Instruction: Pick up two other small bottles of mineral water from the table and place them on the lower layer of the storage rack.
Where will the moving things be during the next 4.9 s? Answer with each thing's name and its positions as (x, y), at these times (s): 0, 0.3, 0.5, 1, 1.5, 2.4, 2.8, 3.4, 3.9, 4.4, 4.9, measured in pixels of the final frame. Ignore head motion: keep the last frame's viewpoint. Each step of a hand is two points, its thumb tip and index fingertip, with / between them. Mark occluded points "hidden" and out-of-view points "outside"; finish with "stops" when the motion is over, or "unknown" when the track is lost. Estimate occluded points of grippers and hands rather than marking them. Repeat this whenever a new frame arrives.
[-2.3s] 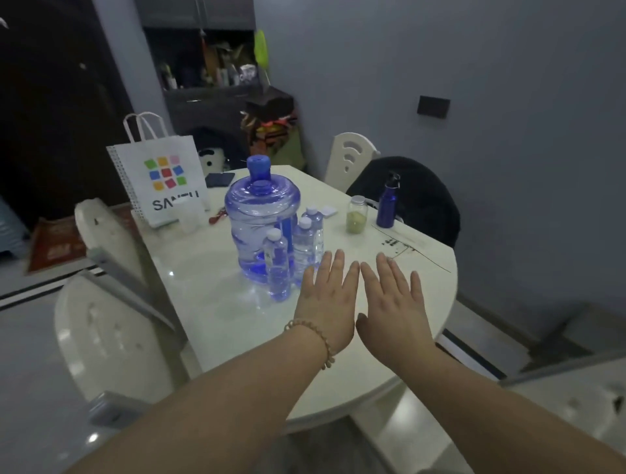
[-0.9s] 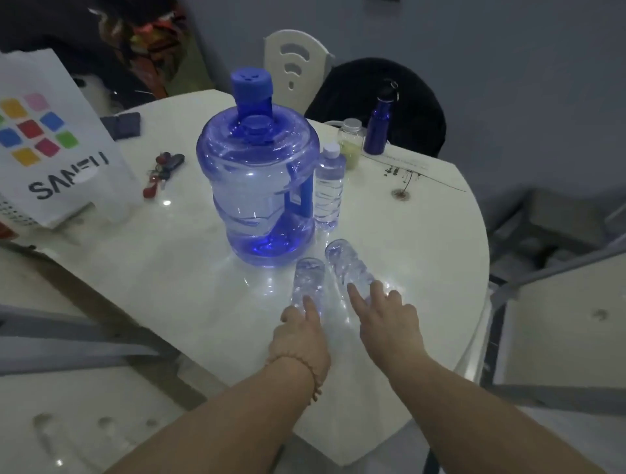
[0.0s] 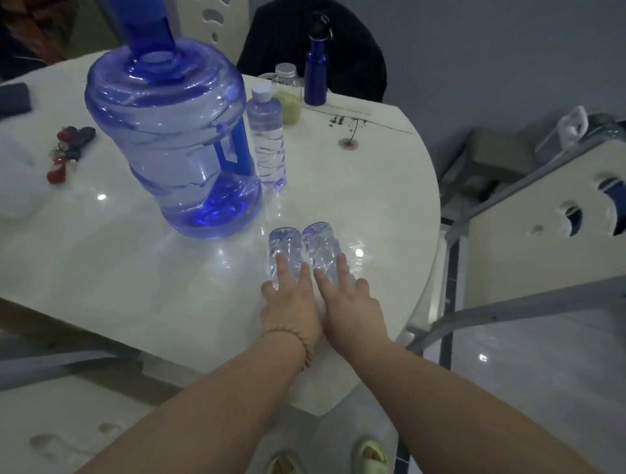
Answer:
small clear water bottle: (286, 260) (379, 316) (496, 383) outside outside outside (603, 191) (587, 181) (583, 181) (596, 184) (589, 184)
small clear water bottle: (324, 254) (424, 317) (550, 377) outside outside outside outside (605, 184) (602, 186) (613, 187) (606, 187)
left hand: (311, 304)/(305, 258) (402, 374)/(391, 315) (482, 451)/(490, 368) outside outside outside (588, 211)/(591, 196) (579, 194)/(579, 179) (573, 192)/(573, 181) (585, 196)/(583, 188) (574, 198)/(579, 184)
right hand: (330, 310)/(319, 265) (410, 382)/(406, 327) (509, 443)/(510, 373) outside outside outside (600, 216)/(602, 202) (586, 203)/(589, 190) (584, 197)/(578, 195) (580, 202)/(591, 186) (580, 206)/(584, 192)

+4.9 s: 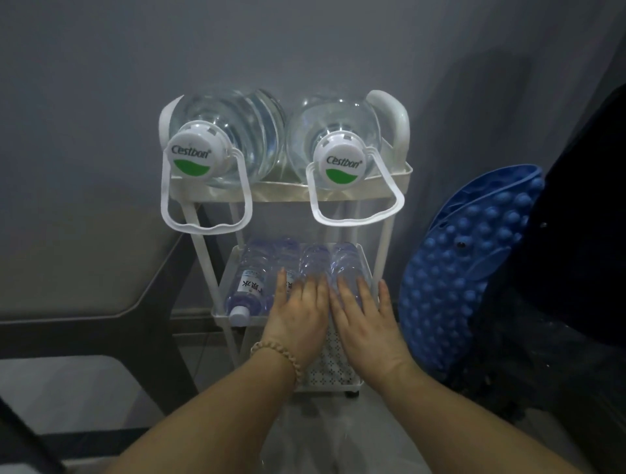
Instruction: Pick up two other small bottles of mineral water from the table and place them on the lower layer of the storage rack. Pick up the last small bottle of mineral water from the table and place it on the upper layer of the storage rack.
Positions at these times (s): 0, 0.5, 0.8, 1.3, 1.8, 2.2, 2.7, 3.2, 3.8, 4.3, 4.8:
small clear water bottle: (347, 271) (344, 265) (343, 268) (342, 269) (338, 266) (338, 271) (336, 260) (336, 260) hidden hidden hidden
left hand: (323, 311)/(317, 271) (320, 297)/(310, 266) (325, 303)/(310, 269) (324, 311)/(310, 271) (320, 307)/(307, 271) (323, 307)/(310, 269) (306, 327)/(296, 276) unknown
right hand: (346, 328)/(338, 286) (339, 318)/(337, 276) (344, 313)/(337, 282) (362, 323)/(337, 283) (354, 313)/(338, 283) (329, 325)/(334, 280) (326, 343)/(338, 280) unknown

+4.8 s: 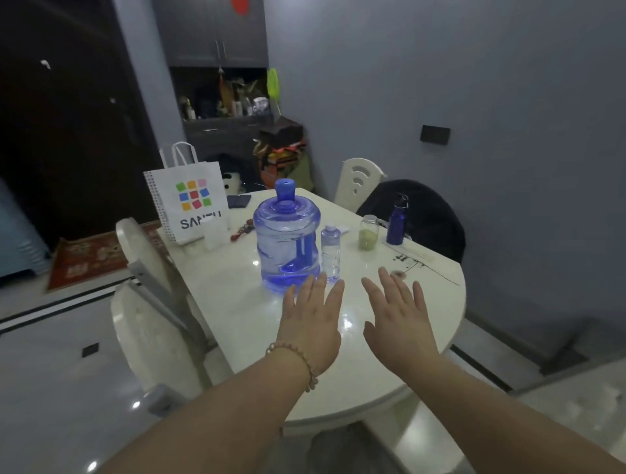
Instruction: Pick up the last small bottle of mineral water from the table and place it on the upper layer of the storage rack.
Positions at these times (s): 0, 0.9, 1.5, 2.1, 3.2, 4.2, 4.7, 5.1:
small clear water bottle: (331, 253) (327, 258) (346, 308) (362, 349) outside outside outside outside
left hand: (333, 316)/(337, 271) (311, 265)/(319, 240) (335, 314)/(351, 288) (375, 343)/(350, 321) outside outside outside outside
right hand: (367, 316)/(366, 272) (329, 253)/(327, 242) (355, 337)/(353, 314) (367, 385)/(369, 347) outside outside outside outside

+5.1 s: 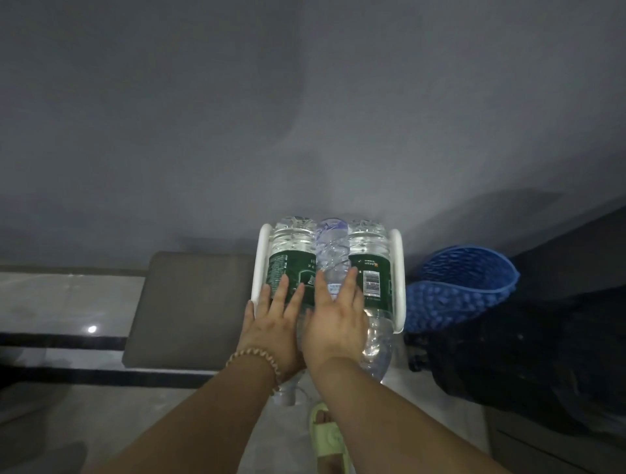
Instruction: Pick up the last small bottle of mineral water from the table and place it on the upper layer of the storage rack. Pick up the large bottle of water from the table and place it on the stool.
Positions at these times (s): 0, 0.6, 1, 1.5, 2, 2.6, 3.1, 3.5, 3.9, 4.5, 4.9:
small clear water bottle: (334, 261) (329, 266) (331, 286) stops
left hand: (316, 340)/(299, 279) (310, 339)/(291, 280) (291, 375)/(258, 309) unknown
right hand: (312, 305)/(321, 264) (306, 320)/(318, 276) (311, 365)/(332, 313) outside unknown

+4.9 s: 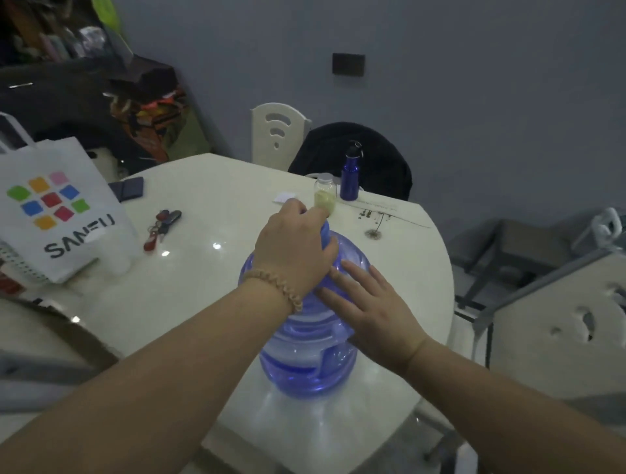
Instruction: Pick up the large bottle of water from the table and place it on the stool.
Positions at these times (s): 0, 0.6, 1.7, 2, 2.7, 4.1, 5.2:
large blue water jug: (307, 313) (340, 337) (339, 347) (347, 356) (463, 432) outside outside
left hand: (334, 237)/(323, 211) (395, 276)/(381, 244) (392, 262)/(385, 244) (399, 272)/(396, 258) outside outside outside
right hand: (345, 327)/(315, 282) (388, 357)/(377, 314) (381, 340)/(379, 316) (382, 354)/(385, 332) outside/(579, 460) outside outside

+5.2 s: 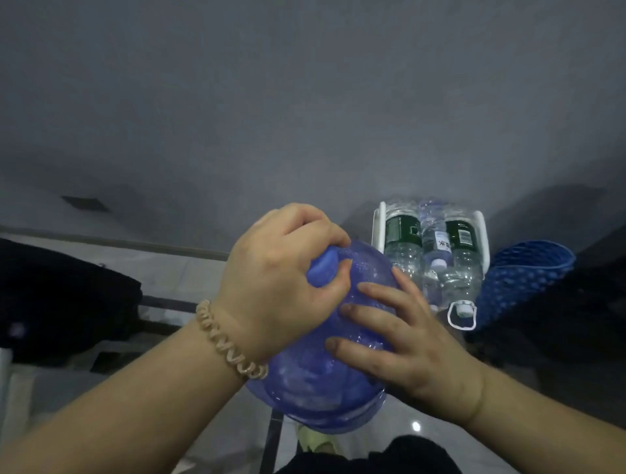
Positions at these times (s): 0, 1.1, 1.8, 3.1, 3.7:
large blue water jug: (325, 335) (310, 176) (308, 179) (309, 208) (312, 212)
left hand: (340, 257)/(337, 242) (320, 144)/(318, 138) (315, 157)/(315, 152) (323, 195)/(324, 185) (325, 199)/(320, 175)
right hand: (351, 342)/(332, 332) (325, 191)/(314, 180) (315, 193)/(309, 187) (326, 229)/(316, 220) (346, 250)/(318, 221)

